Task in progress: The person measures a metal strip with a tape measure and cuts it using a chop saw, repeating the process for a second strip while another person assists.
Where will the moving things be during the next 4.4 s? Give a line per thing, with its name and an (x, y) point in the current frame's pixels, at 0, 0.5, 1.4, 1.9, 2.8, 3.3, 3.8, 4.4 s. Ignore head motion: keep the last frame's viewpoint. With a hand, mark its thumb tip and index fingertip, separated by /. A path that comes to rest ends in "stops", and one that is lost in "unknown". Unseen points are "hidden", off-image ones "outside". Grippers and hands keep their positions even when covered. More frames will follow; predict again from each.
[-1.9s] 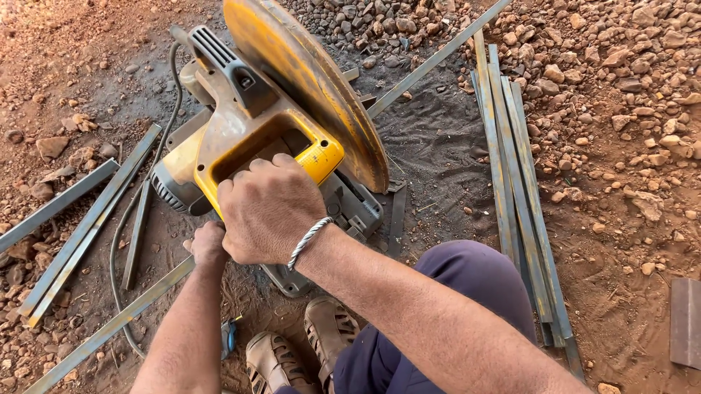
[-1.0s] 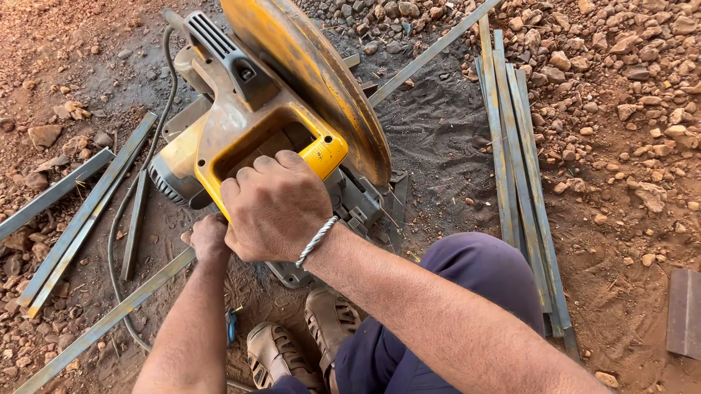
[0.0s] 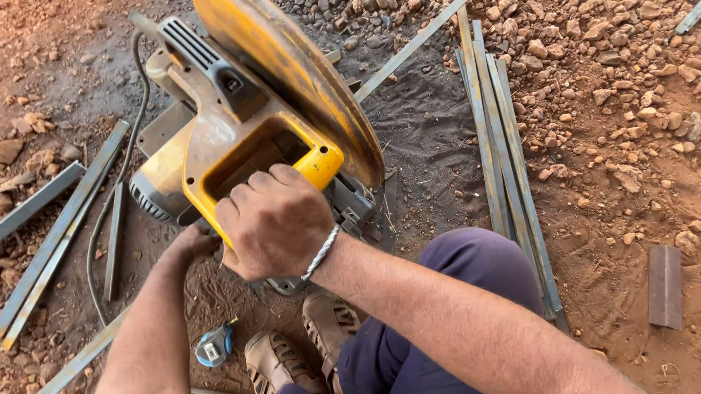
yellow chop saw: (261, 123) (253, 116) (255, 122) (262, 122) (261, 133) (243, 124) (223, 114) (223, 114)
long metal strip: (115, 328) (151, 294) (144, 300) (149, 297) (187, 273) (149, 315) (181, 306) (204, 293)
cut metal strip piece: hidden hidden hidden hidden hidden (314, 131) (314, 131) (422, 106)
left hand: (223, 240)/(220, 236) (221, 242)/(208, 240) (223, 237)/(207, 234) (226, 234)/(213, 236) (159, 245)/(133, 241) (90, 380)/(62, 368) outside outside
right hand: (231, 235)/(243, 220) (216, 226)/(231, 210) (224, 236)/(238, 219) (229, 231)/(242, 216) (246, 249)/(255, 220) unknown

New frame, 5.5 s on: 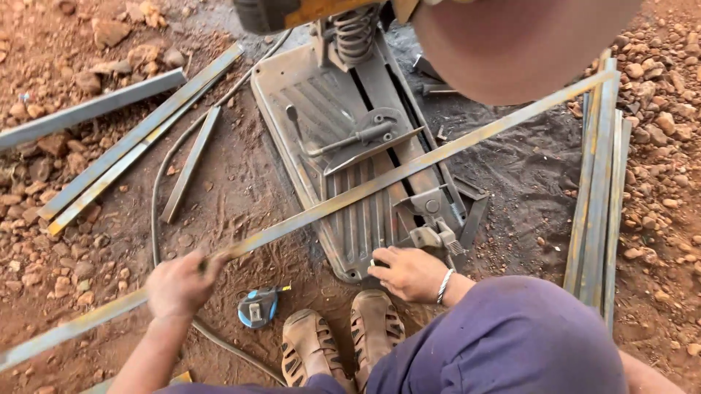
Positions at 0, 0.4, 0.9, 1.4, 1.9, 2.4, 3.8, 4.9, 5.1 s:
long metal strip: (307, 217) (321, 213) (337, 202) stops
blue tape measure: (257, 308) (257, 308) (271, 308) (311, 271) (213, 304) (281, 246) (203, 262) (192, 256) (191, 256)
white chalk stick: (372, 264) hidden hidden hidden hidden (455, 174) (482, 136) (394, 174) (393, 173)
left hand: (225, 256)/(201, 273) (263, 247)/(234, 255) (283, 327)/(276, 282) (319, 281)/(323, 256) (222, 320)/(230, 276) (286, 257)/(287, 240) (211, 270)/(215, 240) (205, 266)/(205, 239) (205, 265)/(206, 241)
right hand: (384, 285)/(373, 271) (385, 272)/(384, 265) (380, 279)/(372, 276) (335, 273)/(331, 267) (599, 176)/(595, 178) (463, 174)/(458, 183) (482, 132)/(477, 141) (397, 174)/(398, 167) (397, 173)/(395, 167)

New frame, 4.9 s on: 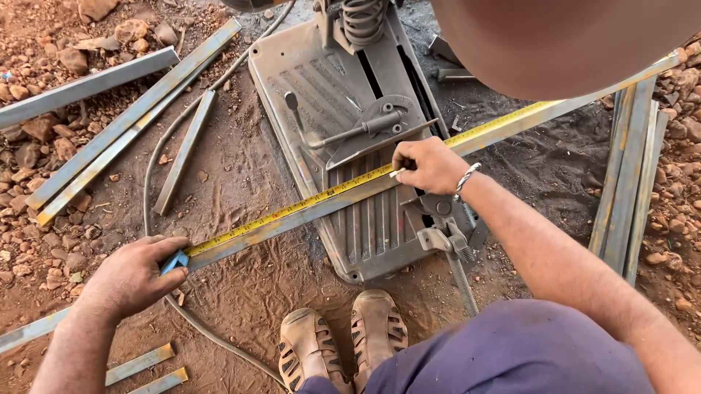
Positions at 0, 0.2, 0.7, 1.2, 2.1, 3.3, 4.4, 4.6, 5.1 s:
blue tape measure: (173, 262) (171, 263) (174, 263) (171, 261) (183, 255) stops
left hand: (187, 273)/(187, 242) (186, 273)/(188, 245) (189, 272)/(192, 245) (180, 267)/(188, 248) (200, 261)/(192, 257) (195, 255)/(197, 251) stops

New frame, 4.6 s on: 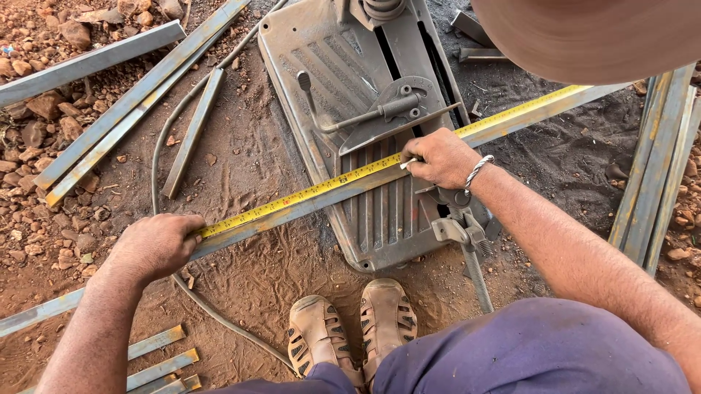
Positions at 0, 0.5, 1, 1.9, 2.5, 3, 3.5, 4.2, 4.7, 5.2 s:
yellow chop saw: (387, 59) (387, 59) (387, 59) (387, 59) (387, 59) (387, 59) (470, 58) (563, 56) (567, 63) (563, 62)
long metal strip: (334, 196) (334, 196) (334, 196) (334, 196) (317, 195) (316, 167) (311, 171) (231, 180) (240, 176) (229, 174)
blue tape measure: (193, 236) (192, 238) (184, 244) (289, 293) (237, 274) stops
white chalk stick: (407, 163) (408, 164) (441, 142) (368, 268) (391, 236) (391, 236) (391, 236) hidden hidden hidden
left hand: (197, 238)/(201, 233) (198, 240)/(201, 234) (199, 251)/(204, 251) (301, 293)/(296, 299) (228, 221)/(220, 228) (289, 182)/(263, 189) (294, 196)/(269, 168) (301, 151)/(298, 146) (290, 127)/(304, 123) (283, 157)/(284, 137)
right hand: (408, 165)/(406, 158) (409, 167)/(408, 161) (446, 144)/(442, 138) (373, 272)/(369, 261) (515, 168)/(514, 151) unknown

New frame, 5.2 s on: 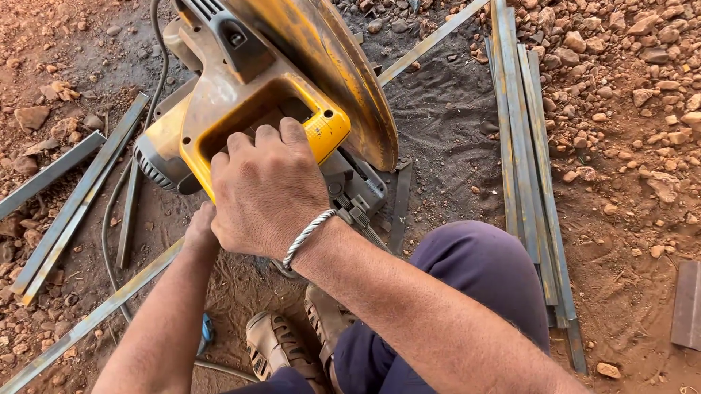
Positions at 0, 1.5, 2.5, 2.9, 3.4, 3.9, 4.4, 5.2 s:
long metal strip: (170, 254) (174, 253) (168, 252) (162, 255) (105, 318) (164, 255) stops
left hand: (224, 223)/(220, 206) (223, 208)/(227, 209) (229, 206)/(226, 205) (230, 203)/(219, 207) (237, 210)/(229, 223) (226, 213)/(215, 212) (231, 211)/(216, 211) (236, 205)/(217, 215)
right hand: (227, 206)/(240, 180) (228, 204)/(245, 185) (225, 207)/(243, 189) (223, 208)/(244, 188) (235, 213)/(254, 194) (223, 200)/(244, 184) (228, 204)/(247, 187) (232, 205)/(252, 186)

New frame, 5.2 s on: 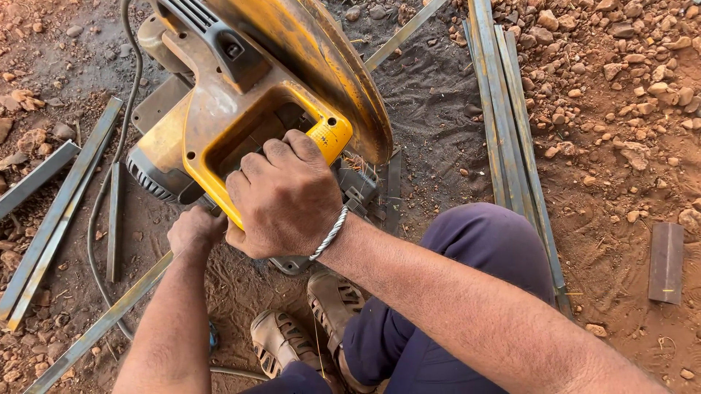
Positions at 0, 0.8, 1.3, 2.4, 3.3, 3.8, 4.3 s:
yellow chop saw: (263, 101) (262, 100) (264, 105) hidden (186, 90) stops
long metal strip: (160, 267) (160, 270) (160, 272) (182, 251) (213, 252) (233, 228) (243, 214)
cut metal strip piece: hidden hidden hidden (330, 89) (412, 75) (455, 115) (455, 115)
left hand: (229, 210)/(209, 223) (232, 211)/(209, 225) (234, 213)/(209, 221) (120, 269)/(94, 266) (98, 370)/outside (228, 258)/(211, 245) (182, 285)/(178, 288)

